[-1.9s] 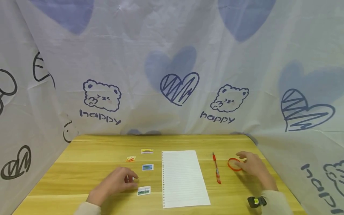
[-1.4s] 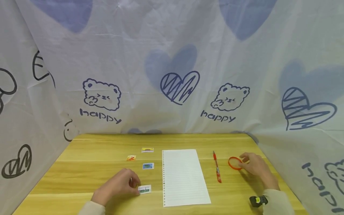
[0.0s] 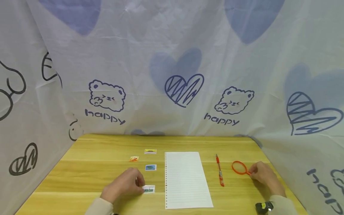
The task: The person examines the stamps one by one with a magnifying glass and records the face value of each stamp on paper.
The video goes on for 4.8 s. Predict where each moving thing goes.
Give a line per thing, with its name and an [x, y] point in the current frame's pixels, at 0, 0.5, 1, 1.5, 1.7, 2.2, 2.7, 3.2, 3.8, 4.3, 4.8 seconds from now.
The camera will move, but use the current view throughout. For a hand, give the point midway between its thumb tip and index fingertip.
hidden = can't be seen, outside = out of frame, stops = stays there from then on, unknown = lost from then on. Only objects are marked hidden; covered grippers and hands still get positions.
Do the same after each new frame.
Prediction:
red magnifying glass: [243, 170] [243, 167] [234, 161] [221, 159] [215, 159] [202, 159] [197, 162] [192, 163] [184, 167] [179, 168] [173, 172]
right hand: [245, 171] [245, 169] [237, 163] [224, 161] [219, 160] [207, 160] [203, 162] [197, 163] [190, 165] [185, 166] [179, 169]

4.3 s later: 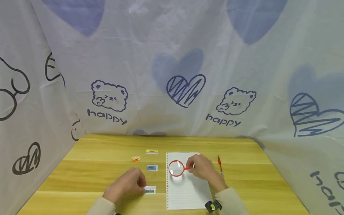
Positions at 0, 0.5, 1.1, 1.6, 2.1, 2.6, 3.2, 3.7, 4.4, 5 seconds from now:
red magnifying glass: [180, 168] [174, 172] [167, 177] [162, 182] [160, 185] [160, 186] [159, 187] [159, 187] [179, 170] [205, 158]
right hand: [186, 167] [180, 170] [174, 174] [171, 178] [169, 180] [169, 181] [168, 182] [168, 181] [185, 169] [210, 160]

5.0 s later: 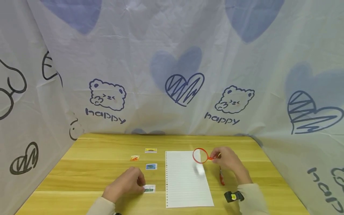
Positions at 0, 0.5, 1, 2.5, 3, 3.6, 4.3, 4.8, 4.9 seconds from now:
red magnifying glass: [204, 156] [227, 160] [236, 165] [240, 167] stops
left hand: [145, 184] [145, 184] [144, 184] [145, 184] [145, 184] [149, 180] [167, 177] [169, 180] [169, 181]
right hand: [209, 158] [230, 161] [239, 167] [242, 170] [243, 164] [235, 160] [219, 160] [215, 160] [215, 160]

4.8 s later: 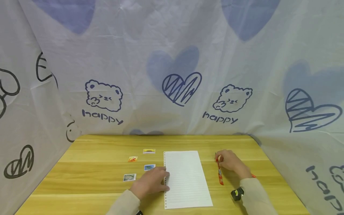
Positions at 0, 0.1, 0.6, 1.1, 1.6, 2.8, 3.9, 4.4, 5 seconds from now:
red pen: [220, 169] [219, 169] [219, 169] [218, 171] [213, 157] [200, 151] [189, 157] [186, 160] [186, 159]
right hand: [214, 160] [214, 160] [214, 161] [215, 163] [208, 156] [191, 155] [177, 163] [174, 165] [174, 165]

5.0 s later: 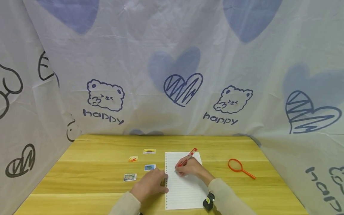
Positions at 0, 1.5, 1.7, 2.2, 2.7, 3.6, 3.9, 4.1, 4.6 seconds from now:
red pen: [186, 159] [187, 161] [188, 160] [191, 158] [199, 157] [210, 169] [215, 170] [217, 170] [220, 170]
right hand: [174, 166] [176, 167] [177, 165] [179, 162] [190, 158] [206, 158] [210, 158] [211, 159] [214, 159]

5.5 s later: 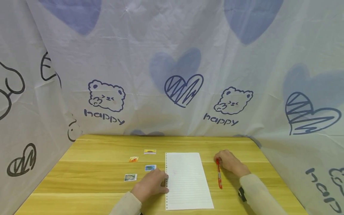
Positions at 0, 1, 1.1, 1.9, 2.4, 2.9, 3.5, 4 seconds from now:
left hand: [166, 184] [166, 185] [166, 184] [166, 185] [166, 185] [166, 185] [165, 185] [163, 177]
right hand: [215, 159] [216, 160] [216, 160] [214, 158] [215, 157] [220, 158] [225, 158] [232, 160]

